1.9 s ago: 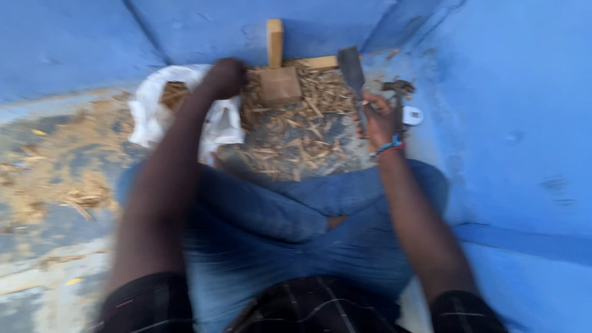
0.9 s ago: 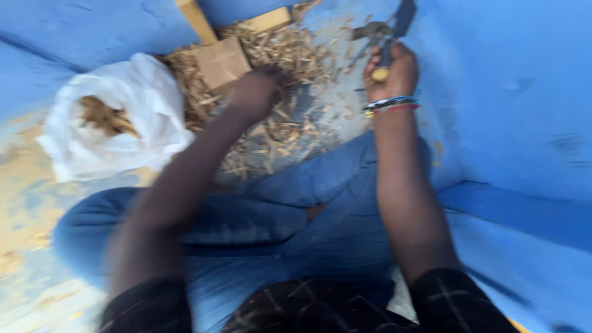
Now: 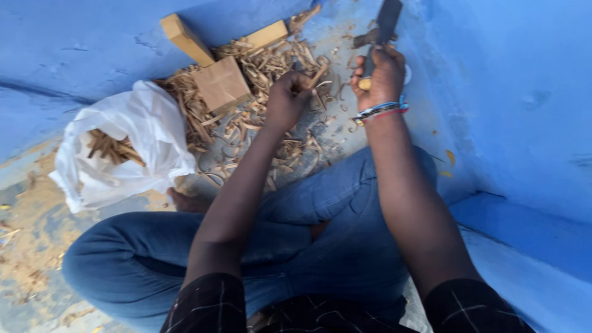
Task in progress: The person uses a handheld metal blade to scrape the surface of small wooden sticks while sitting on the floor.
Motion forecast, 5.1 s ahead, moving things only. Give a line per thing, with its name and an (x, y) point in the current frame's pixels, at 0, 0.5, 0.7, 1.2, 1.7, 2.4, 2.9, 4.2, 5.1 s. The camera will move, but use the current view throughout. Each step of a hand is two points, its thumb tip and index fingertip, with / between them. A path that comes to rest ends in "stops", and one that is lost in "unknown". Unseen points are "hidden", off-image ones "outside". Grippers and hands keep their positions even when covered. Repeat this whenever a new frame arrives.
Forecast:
wide metal blade with dark handle: (379, 42) (414, 39) (423, 46) (340, 56) (285, 68) (275, 136) (236, 155) (282, 202) (303, 204)
left hand: (313, 92)/(308, 86) (307, 85)/(310, 80) (306, 86)/(308, 82) (321, 74)/(327, 71) (297, 66)/(301, 77) (274, 153)/(268, 155) (240, 172)/(248, 177) (290, 210)/(296, 224) (311, 210)/(312, 214)
right hand: (378, 49)/(383, 48) (414, 40)/(417, 38) (423, 48)/(430, 42) (348, 73)/(350, 56) (344, 81)/(345, 77) (385, 123)/(381, 102) (382, 113)/(377, 106) (403, 159)/(414, 150) (372, 138)/(376, 136)

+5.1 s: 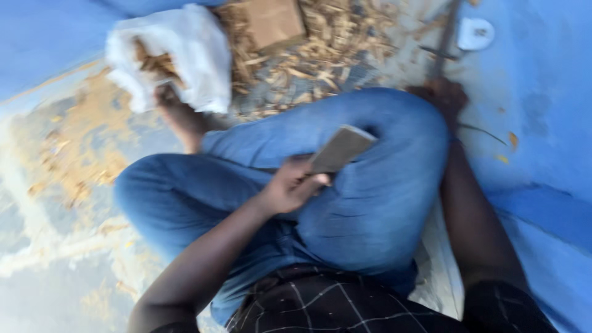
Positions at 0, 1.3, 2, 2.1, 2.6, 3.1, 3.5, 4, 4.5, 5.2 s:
wide metal blade with dark handle: (317, 169) (173, 269) (182, 192) (183, 183) (210, 233) (140, 209) (78, 198) (224, 96) (259, 88) (260, 92)
left hand: (326, 178)/(326, 182) (180, 232)/(176, 239) (216, 179)/(213, 186) (222, 187)/(220, 193) (222, 200)/(224, 207) (143, 218)/(157, 220) (78, 204)/(100, 203) (226, 94)/(238, 101) (274, 99)/(273, 96) (204, 135)/(182, 86)
right hand: (411, 97)/(416, 94) (440, 146)/(448, 141) (399, 174)/(408, 173) (391, 169)/(401, 168) (413, 56)/(419, 63) unknown

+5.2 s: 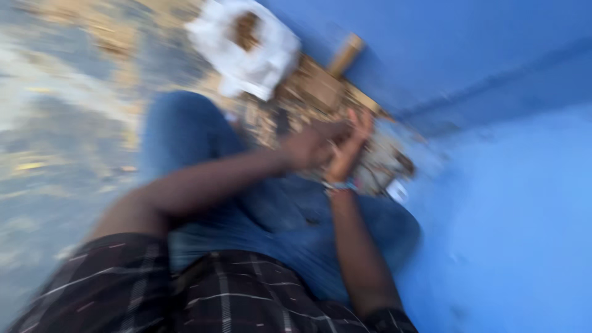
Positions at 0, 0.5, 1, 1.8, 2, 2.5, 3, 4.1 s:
wide metal blade with dark handle: (303, 154) (303, 156) (367, 138) (353, 152) (350, 148) (338, 140) stops
small wooden stick: hidden hidden hidden (399, 121) (391, 101) (382, 61) (400, 49) (361, 91)
left hand: (339, 151)/(352, 126) (312, 84)/(312, 83) (315, 138)/(320, 137) (371, 119)/(379, 99) (367, 97)/(370, 91) (359, 65)/(364, 62) (374, 83)/(379, 74) (330, 112)/(337, 106)
right hand: (364, 140)/(359, 118) (291, 172)/(302, 162) (354, 151)/(355, 145) (342, 155)/(341, 154) (338, 153)/(339, 152) (327, 149)/(333, 146) stops

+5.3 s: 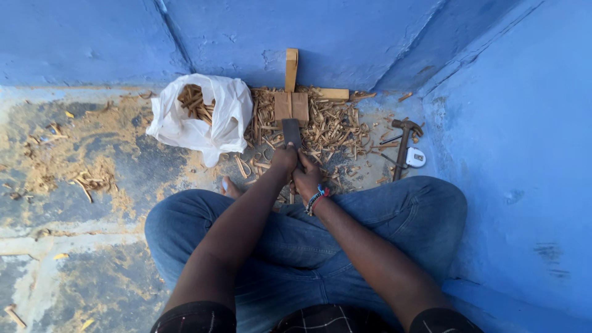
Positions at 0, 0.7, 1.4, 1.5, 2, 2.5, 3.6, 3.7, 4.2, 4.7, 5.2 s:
wide metal blade with dark handle: (294, 146) (291, 137) (292, 139) (292, 130) (285, 108) (326, 119) (302, 121) (300, 117) (307, 118) (297, 129) (288, 139)
small wooden stick: (290, 105) (290, 105) (290, 105) (290, 105) (290, 105) (290, 105) (287, 91) stops
left hand: (291, 141)/(295, 147) (289, 136)/(298, 153) (294, 130)/(292, 145) (291, 129)/(293, 145) (288, 117)/(289, 127) (296, 113)/(289, 108) (289, 110)/(286, 107) (286, 112)/(286, 108) (290, 112)/(281, 95) (298, 131)/(305, 147) (291, 134)/(299, 148)
right hand: (294, 168)/(298, 148) (293, 163)/(294, 144) (293, 149)/(293, 137) (290, 150)/(289, 141) (285, 138)/(287, 126) (321, 138)/(330, 124) (301, 130)/(307, 119) (300, 132)/(305, 121) (306, 128)/(310, 116) (299, 145)/(298, 134) (290, 143)/(288, 135)

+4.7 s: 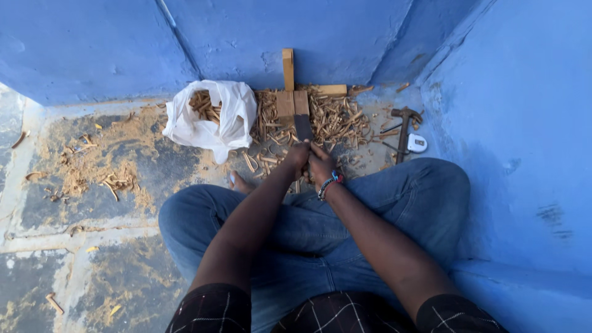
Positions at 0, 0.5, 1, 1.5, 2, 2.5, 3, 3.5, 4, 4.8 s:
wide metal blade with dark handle: (305, 139) (299, 149) (300, 142) (300, 138) (300, 139) (300, 138) (298, 134) (293, 124) (327, 108) (324, 132)
left hand: (307, 141)/(315, 155) (301, 144)/(310, 157) (301, 140)/(311, 152) (301, 137)/(308, 144) (302, 138)/(312, 150) (301, 138)/(311, 148) (299, 134)/(304, 144) (295, 125)/(298, 136) (293, 117)/(291, 119) (287, 125)/(288, 115)
right hand: (308, 153)/(307, 143) (300, 152)/(298, 145) (303, 148)/(300, 142) (304, 145)/(302, 140) (305, 146)/(303, 140) (302, 143)/(300, 138) (299, 139)/(299, 134) (296, 135)/(296, 128) (323, 122)/(329, 116) (322, 130)/(322, 133)

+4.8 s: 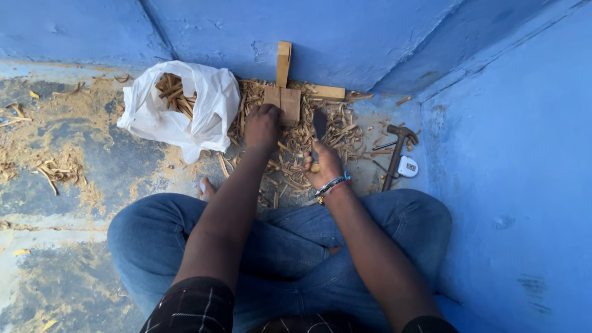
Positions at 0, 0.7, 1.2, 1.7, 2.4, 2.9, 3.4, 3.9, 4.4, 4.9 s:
wide metal blade with dark handle: (318, 139) (293, 133) (282, 121) (283, 110) (294, 134) (298, 126) (306, 129) (289, 126) (322, 118) (321, 138)
small wooden stick: (279, 100) (288, 95) (288, 95) (288, 95) (288, 95) (288, 95) (288, 95) (288, 95) (290, 95) (284, 99)
left hand: (277, 124)/(280, 114) (293, 132)/(299, 146) (284, 118)/(289, 131) (285, 106)/(282, 116) (299, 135)/(302, 146) (297, 121)/(300, 132) (310, 129)/(310, 140) (290, 123)/(293, 136) (293, 113)/(290, 118) (282, 119)/(287, 110)
right hand: (316, 136)/(316, 139) (296, 154)/(294, 140) (283, 138)/(281, 129) (285, 128)/(284, 116) (297, 152)/(295, 143) (294, 135)/(297, 126) (301, 145)/(304, 134) (289, 141)/(289, 129) (321, 126)/(328, 115) (323, 147)/(327, 135)

